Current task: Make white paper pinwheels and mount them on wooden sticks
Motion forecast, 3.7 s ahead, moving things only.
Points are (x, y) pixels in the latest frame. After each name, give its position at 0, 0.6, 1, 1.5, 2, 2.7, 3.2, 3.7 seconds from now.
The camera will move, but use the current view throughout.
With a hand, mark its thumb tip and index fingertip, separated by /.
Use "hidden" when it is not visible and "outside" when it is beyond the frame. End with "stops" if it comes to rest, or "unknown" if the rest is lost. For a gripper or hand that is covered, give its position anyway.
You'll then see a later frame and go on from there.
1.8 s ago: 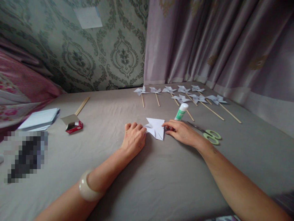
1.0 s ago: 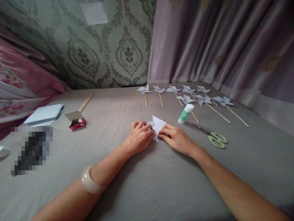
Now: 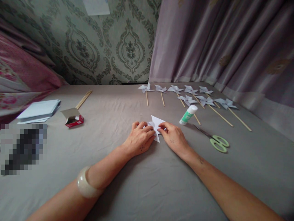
left hand: (155, 136)/(156, 136) (154, 136)/(156, 136) (154, 136)/(155, 136) (154, 136)/(155, 137) (154, 136)/(155, 137) (152, 134)/(150, 139) (152, 131)/(148, 136) (161, 146)/(157, 142)
right hand: (159, 129)/(158, 128) (158, 129)/(156, 130) (158, 129)/(155, 130) (158, 129)/(155, 130) (158, 130)/(154, 132) (157, 129)/(156, 132) (160, 130)/(155, 131) (176, 126)/(173, 127)

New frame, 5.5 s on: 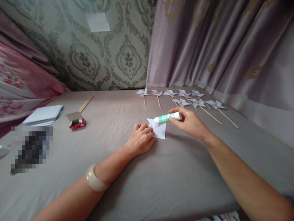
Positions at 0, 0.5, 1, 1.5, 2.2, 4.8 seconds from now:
green and white glue stick: (167, 117) (159, 121) (156, 122) (154, 122) (161, 113) (90, 112)
left hand: (156, 139)/(155, 138) (156, 140)/(153, 139) (155, 139)/(153, 140) (155, 139)/(152, 140) (155, 139)/(153, 140) (96, 117)/(90, 119)
right hand: (169, 119)/(168, 115) (159, 123)/(156, 115) (157, 124)/(151, 119) (155, 124)/(149, 120) (162, 116)/(161, 109) (166, 129)/(165, 130)

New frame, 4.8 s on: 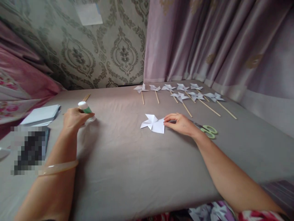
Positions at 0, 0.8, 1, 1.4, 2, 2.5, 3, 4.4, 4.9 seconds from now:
left hand: (93, 115)/(88, 117) (92, 117)/(89, 117) (92, 117)/(89, 117) (94, 118)/(87, 120) (102, 128)/(95, 131) (153, 133)/(154, 134) stops
right hand: (165, 124)/(164, 125) (164, 129)/(161, 130) (164, 130)/(161, 131) (162, 129)/(161, 131) (161, 131)/(159, 133) (157, 137)/(156, 140) (159, 133)/(158, 136) (158, 130)/(154, 130) (157, 130)/(152, 130)

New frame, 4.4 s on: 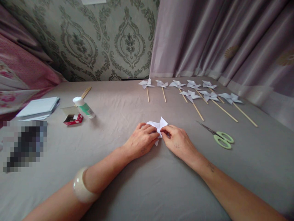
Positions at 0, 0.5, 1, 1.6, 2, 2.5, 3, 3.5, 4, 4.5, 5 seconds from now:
left hand: (158, 139)/(160, 138) (158, 139)/(160, 138) (158, 138)/(159, 138) (154, 130)/(155, 132) (145, 121)/(147, 123) (144, 120)/(146, 122) (149, 126)/(151, 127) (155, 134)/(156, 134) (156, 135)/(157, 136) (156, 136)/(158, 136) (155, 123)/(155, 120)
right hand: (163, 133)/(159, 133) (162, 133)/(157, 132) (162, 133)/(157, 134) (162, 133)/(158, 135) (163, 131)/(159, 135) (163, 129)/(158, 132) (165, 130)/(163, 127) (162, 134)/(161, 133) (163, 133)/(159, 132) (162, 134)/(159, 134) (166, 136)/(161, 138)

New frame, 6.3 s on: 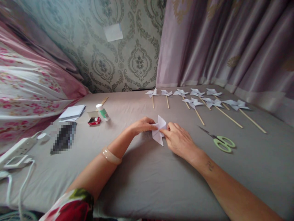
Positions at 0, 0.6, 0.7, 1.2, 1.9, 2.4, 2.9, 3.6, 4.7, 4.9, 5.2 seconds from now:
left hand: (159, 129)/(157, 130) (154, 129)/(153, 128) (154, 129)/(153, 128) (153, 129)/(154, 127) (155, 130)/(157, 131) (156, 131)/(158, 132) (157, 134)/(158, 134) (155, 132)/(157, 133) (156, 134)/(156, 135) stops
right hand: (166, 134)/(161, 134) (161, 129)/(155, 124) (161, 129)/(156, 123) (162, 130)/(158, 130) (162, 130)/(160, 131) (163, 130)/(160, 132) (163, 131)/(160, 133) (155, 129)/(156, 131) (154, 131)/(156, 134) (154, 131)/(156, 134) (154, 131)/(154, 132)

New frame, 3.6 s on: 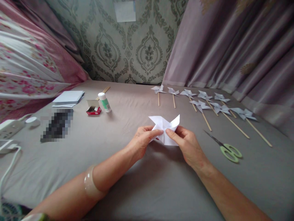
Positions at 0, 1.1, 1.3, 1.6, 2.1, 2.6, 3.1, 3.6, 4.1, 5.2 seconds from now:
left hand: (165, 132)/(165, 133) (166, 135)/(164, 135) (165, 135)/(164, 135) (163, 134)/(164, 134) (160, 133)/(161, 132) (162, 133)/(162, 134) (125, 123)/(124, 126) (75, 112)/(77, 112) (92, 112)/(95, 112) (94, 109)/(95, 110)

